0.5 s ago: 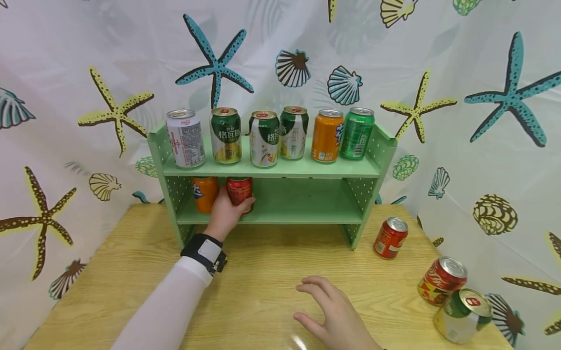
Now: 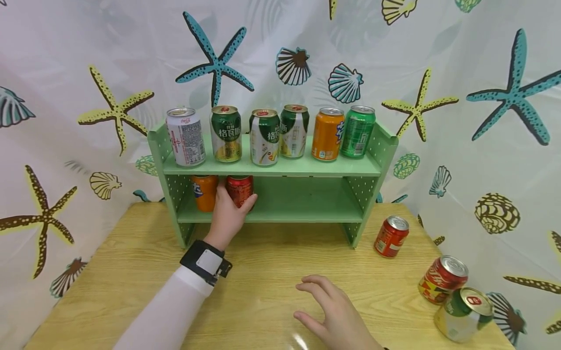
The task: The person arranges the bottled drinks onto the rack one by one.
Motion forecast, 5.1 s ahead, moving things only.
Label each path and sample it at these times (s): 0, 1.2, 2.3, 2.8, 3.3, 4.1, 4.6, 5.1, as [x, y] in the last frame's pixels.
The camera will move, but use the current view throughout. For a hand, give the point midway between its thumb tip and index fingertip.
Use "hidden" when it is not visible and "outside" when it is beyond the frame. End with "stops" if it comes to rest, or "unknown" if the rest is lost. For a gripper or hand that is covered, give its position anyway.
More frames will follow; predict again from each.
left hand: [244, 185] [259, 209] [269, 264] [273, 278] [277, 288] [278, 294] [269, 287] [265, 285]
right hand: [296, 294] [297, 294] [297, 294] [297, 294] [297, 295] [324, 274] [361, 258] [405, 254]

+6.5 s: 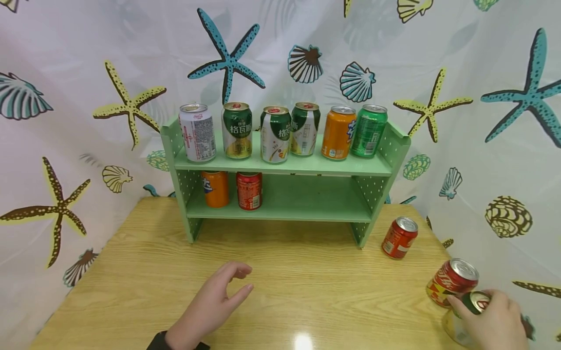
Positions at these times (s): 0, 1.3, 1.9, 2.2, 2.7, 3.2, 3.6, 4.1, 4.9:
green and yellow kvass can: [466, 318] [457, 311] [410, 286] [384, 283] [347, 283] [313, 288] [294, 296] [270, 304] [263, 304]
left hand: [256, 273] [256, 274] [260, 275] [265, 280] [269, 284] [271, 286] [277, 295] [282, 301] [280, 295]
right hand: [461, 293] [457, 294] [418, 270] [387, 269] [345, 267] [309, 275] [289, 283] [267, 294] [258, 297]

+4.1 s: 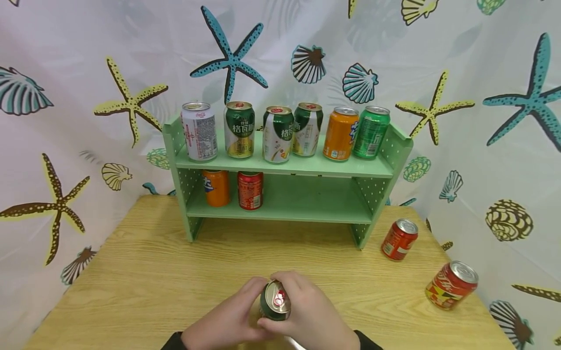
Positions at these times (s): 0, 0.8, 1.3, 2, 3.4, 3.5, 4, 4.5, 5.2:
green and yellow kvass can: [273, 305] [265, 306] [267, 304] [263, 290] [272, 221] [273, 219] [276, 208] [277, 204] [276, 202]
left hand: [282, 301] [281, 296] [281, 301] [277, 287] [281, 220] [283, 218] [286, 205] [285, 201] [284, 199]
right hand: [267, 294] [259, 298] [263, 292] [298, 281] [328, 282] [329, 282] [331, 282] stops

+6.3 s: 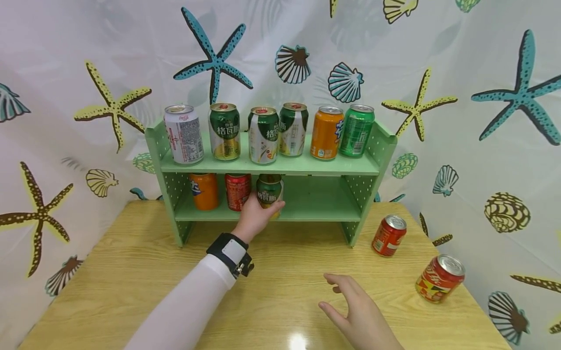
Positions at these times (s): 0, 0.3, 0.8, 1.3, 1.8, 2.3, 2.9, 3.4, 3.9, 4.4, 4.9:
left hand: [276, 194] [277, 194] [277, 193] [275, 196] [269, 204] [269, 216] [267, 236] [260, 256] [258, 266] [253, 267] [246, 265]
right hand: [321, 283] [320, 284] [321, 285] [321, 287] [320, 286] [321, 286] [323, 286] [322, 288] [323, 286] [344, 271] [383, 254]

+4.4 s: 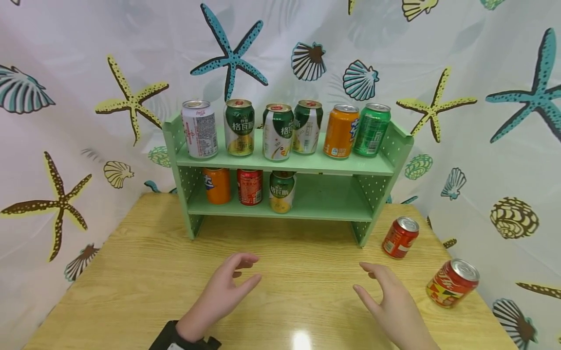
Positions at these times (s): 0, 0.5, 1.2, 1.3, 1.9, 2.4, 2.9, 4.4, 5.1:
red and yellow cola can: [452, 283] [452, 283] [452, 283] [452, 283] [452, 284] [451, 284] [450, 283] [364, 260] [323, 270]
right hand: [355, 270] [395, 255] [440, 254] [445, 254] [449, 261] [448, 264] [446, 264] [364, 244] [322, 253]

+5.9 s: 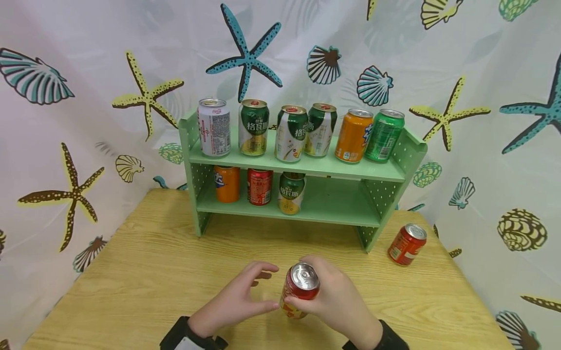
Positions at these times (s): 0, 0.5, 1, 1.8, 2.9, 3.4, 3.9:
red and yellow cola can: [299, 290] [284, 295] [279, 294] [276, 292] [290, 249] [303, 227] [310, 213]
left hand: [283, 280] [285, 288] [288, 293] [289, 286] [302, 244] [312, 223] [319, 208]
right hand: [294, 276] [278, 284] [272, 286] [301, 275] [346, 275] [349, 276] [352, 276]

